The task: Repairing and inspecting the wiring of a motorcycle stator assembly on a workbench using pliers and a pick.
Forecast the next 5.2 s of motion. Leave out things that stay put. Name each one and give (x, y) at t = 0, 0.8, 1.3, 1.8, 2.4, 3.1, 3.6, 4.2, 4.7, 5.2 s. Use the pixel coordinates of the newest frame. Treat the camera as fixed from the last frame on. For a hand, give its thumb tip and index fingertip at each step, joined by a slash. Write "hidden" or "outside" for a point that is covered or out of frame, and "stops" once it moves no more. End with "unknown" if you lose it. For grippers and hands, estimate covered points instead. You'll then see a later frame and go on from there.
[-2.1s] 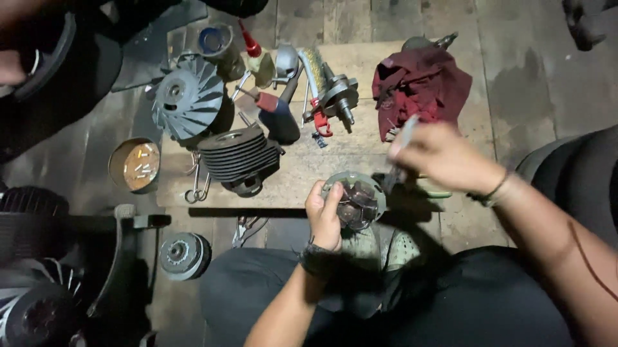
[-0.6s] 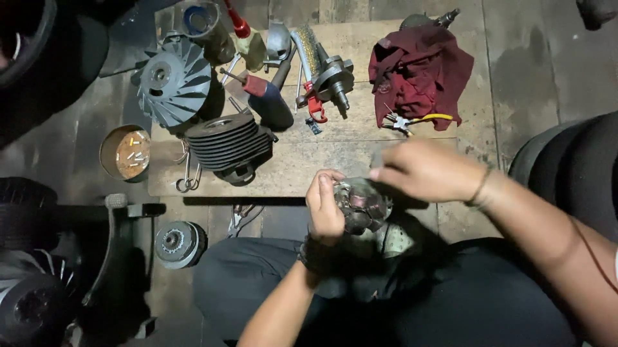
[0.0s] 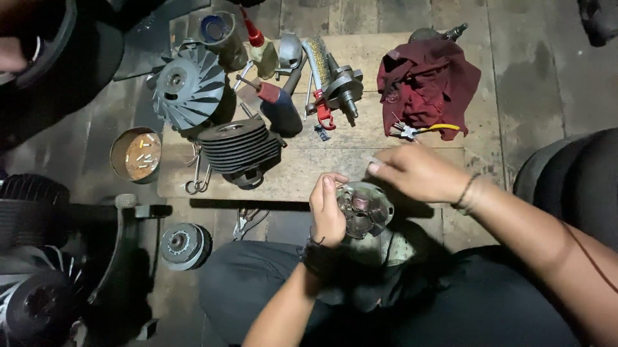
round stator plate with coils and wires: (363, 209) (369, 161) (343, 184) (344, 183) (344, 180) (337, 180) (346, 182) (350, 183) (354, 189) (357, 189)
thin flat metal pick tool: (374, 166) (402, 129) (369, 162) (406, 136) (388, 148) (378, 159) (386, 157) (398, 147) (402, 149) (405, 152)
left hand: (323, 178)/(346, 183) (325, 164)/(348, 160) (313, 170)/(334, 163) (308, 169)/(329, 162) (309, 170)/(330, 166) (303, 170)/(322, 163) (317, 169)/(330, 171) (315, 168)/(330, 165) (326, 173)/(337, 184) (328, 182)/(324, 173)
right hand: (373, 169)/(381, 180) (381, 131)/(402, 162) (367, 156)/(386, 177) (394, 120)/(387, 149) (381, 144)/(379, 150) (376, 160)/(373, 160) (385, 167)/(389, 161) (388, 139)/(388, 153) (395, 137)/(393, 150) (395, 142)/(398, 158)

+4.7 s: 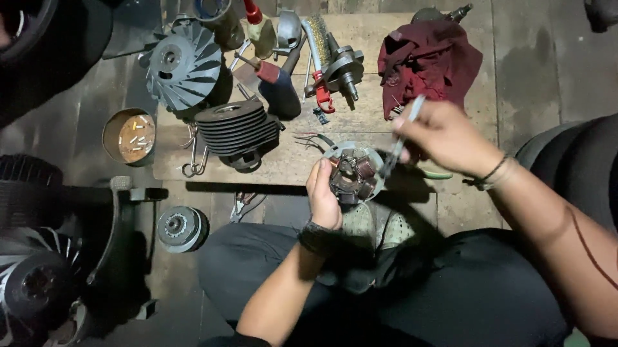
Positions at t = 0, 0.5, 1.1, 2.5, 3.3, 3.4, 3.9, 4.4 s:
round stator plate with coils and wires: (353, 173) (356, 174) (365, 186) (363, 178) (370, 190) (374, 180) (362, 181) (363, 181)
thin flat metal pick tool: (404, 134) (406, 136) (404, 129) (399, 126) (405, 140) (421, 114) (421, 126) (404, 132)
left hand: (326, 157)/(336, 169) (327, 166)/(323, 157) (349, 176)/(352, 173) (338, 164)/(342, 173) (356, 172)/(356, 181) (359, 173)/(357, 181) (338, 165)/(339, 178) (351, 173)/(349, 179)
right hand: (397, 121)/(395, 134) (397, 127)/(399, 143) (400, 121)/(403, 137) (389, 125)/(386, 133) (399, 126)/(400, 137) (419, 106)/(420, 124) (419, 108)/(415, 107) (398, 128)/(388, 125)

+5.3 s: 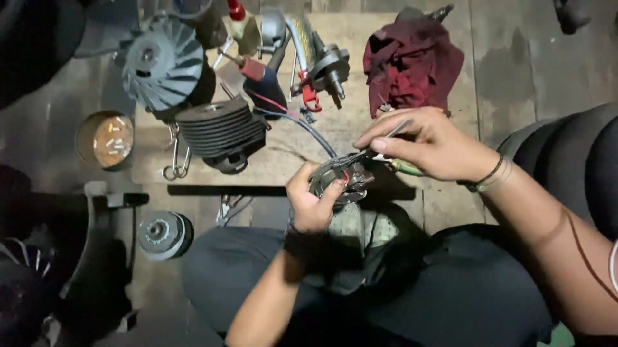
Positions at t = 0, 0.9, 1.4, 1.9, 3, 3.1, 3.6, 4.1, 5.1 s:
round stator plate with coils and wires: (343, 179) (344, 174) (355, 183) (341, 175) (343, 175) (338, 172) (343, 176) (342, 173) (330, 175)
thin flat metal pick tool: (380, 142) (413, 127) (410, 142) (392, 129) (393, 129) (402, 132) (409, 127) (412, 119) (411, 125)
left hand: (338, 178)/(329, 176) (347, 178)/(330, 177) (359, 191)/(340, 185) (335, 175)/(329, 173) (329, 168)/(327, 176) (325, 165)/(324, 172) (330, 167)/(327, 174) (328, 170)/(325, 172) (317, 178)/(314, 177)
right hand: (378, 141)/(362, 139) (412, 133)/(396, 134) (405, 148)/(389, 154) (392, 122)/(415, 144) (384, 127)/(381, 151) (395, 128)/(414, 146) (399, 124)/(393, 137) (402, 116)/(394, 136) (403, 128)/(384, 133)

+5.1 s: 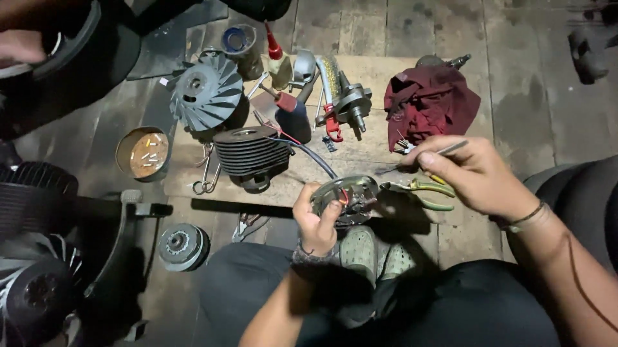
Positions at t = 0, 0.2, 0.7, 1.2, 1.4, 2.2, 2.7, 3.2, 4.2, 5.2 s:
round stator plate with coils and wires: (348, 200) (346, 203) (351, 204) (353, 201) (348, 202) (349, 200) (364, 209) (360, 206) (350, 199) (356, 195)
thin flat metal pick tool: (425, 159) (400, 172) (403, 173) (406, 176) (413, 172) (432, 162) (414, 172) (407, 173) (407, 174) (410, 168)
left hand: (335, 201)/(332, 200) (338, 206)/(334, 202) (340, 202)/(338, 198) (351, 206)/(341, 199) (335, 199)/(333, 199) (341, 197)/(339, 193) (362, 206)/(350, 205) (351, 201)/(344, 201) (323, 180)/(334, 187) (328, 182)/(345, 178)
right hand: (418, 161)/(400, 165) (400, 174)/(385, 180) (399, 174)/(385, 179) (399, 179)/(384, 179) (412, 175)/(407, 180) (426, 160)/(447, 181) (407, 172)/(427, 187) (402, 169)/(388, 177) (400, 169)/(405, 188) (399, 163)/(404, 189)

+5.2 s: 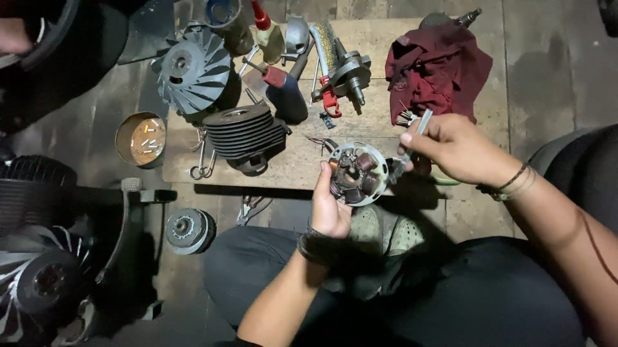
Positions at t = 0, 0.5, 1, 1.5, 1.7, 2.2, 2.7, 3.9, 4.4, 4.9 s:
round stator plate with coils and wires: (356, 174) (356, 167) (355, 165) (354, 165) (354, 164) (361, 168) (368, 176) (365, 176) (376, 182) (369, 150)
thin flat metal pick tool: (412, 144) (422, 127) (414, 134) (448, 102) (427, 124) (416, 139) (413, 148) (439, 109) (439, 123) (444, 113)
left hand: (326, 163)/(345, 157) (329, 158)/(336, 157) (329, 159)/(336, 160) (328, 162)/(339, 154) (328, 164)/(343, 153) (333, 164)/(339, 161) (340, 169)/(345, 158) (341, 169)/(345, 159) (350, 169)/(354, 159) (346, 136)/(351, 127)
right hand: (399, 139)/(406, 167) (415, 124)/(413, 139) (412, 128)/(408, 141) (444, 92)/(458, 120) (422, 111)/(421, 137) (413, 120)/(411, 136) (413, 130)/(409, 148) (430, 100)/(430, 119) (434, 102)/(432, 121) (441, 100)/(435, 117)

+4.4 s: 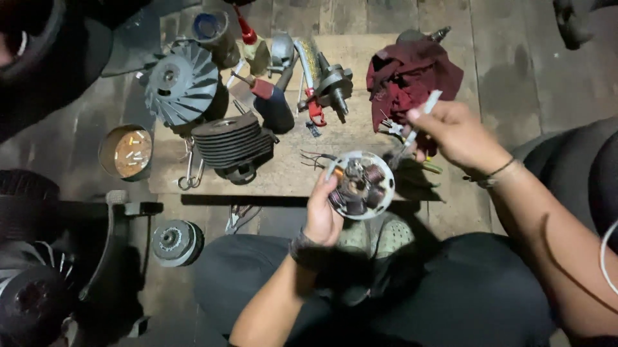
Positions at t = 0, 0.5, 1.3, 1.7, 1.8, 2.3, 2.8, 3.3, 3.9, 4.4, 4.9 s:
round stator plate with coils and wires: (360, 185) (352, 156) (356, 174) (354, 172) (357, 175) (359, 180) (359, 178) (362, 178) (364, 183) (363, 182) (369, 185)
thin flat metal pick tool: (415, 128) (420, 119) (410, 123) (411, 123) (397, 130) (405, 121) (439, 91) (443, 97) (428, 114) (415, 121) (417, 114)
left hand: (336, 173)/(339, 164) (330, 142)/(335, 134) (330, 166)/(331, 153) (330, 162)/(333, 155) (332, 163)/(334, 155) (336, 167)/(338, 158) (338, 171)/(338, 163) (344, 170)/(343, 163) (350, 177)/(347, 171) (350, 175)/(347, 170) (357, 179)/(353, 174)
right hand: (410, 110)/(409, 127) (416, 108)/(411, 123) (412, 110)/(404, 119) (416, 112)/(406, 117) (405, 119)/(397, 127) (409, 102)/(402, 119) (437, 78)/(425, 100) (439, 83)/(427, 103) (425, 108)/(415, 114) (412, 115)/(402, 121) (408, 114)/(400, 120)

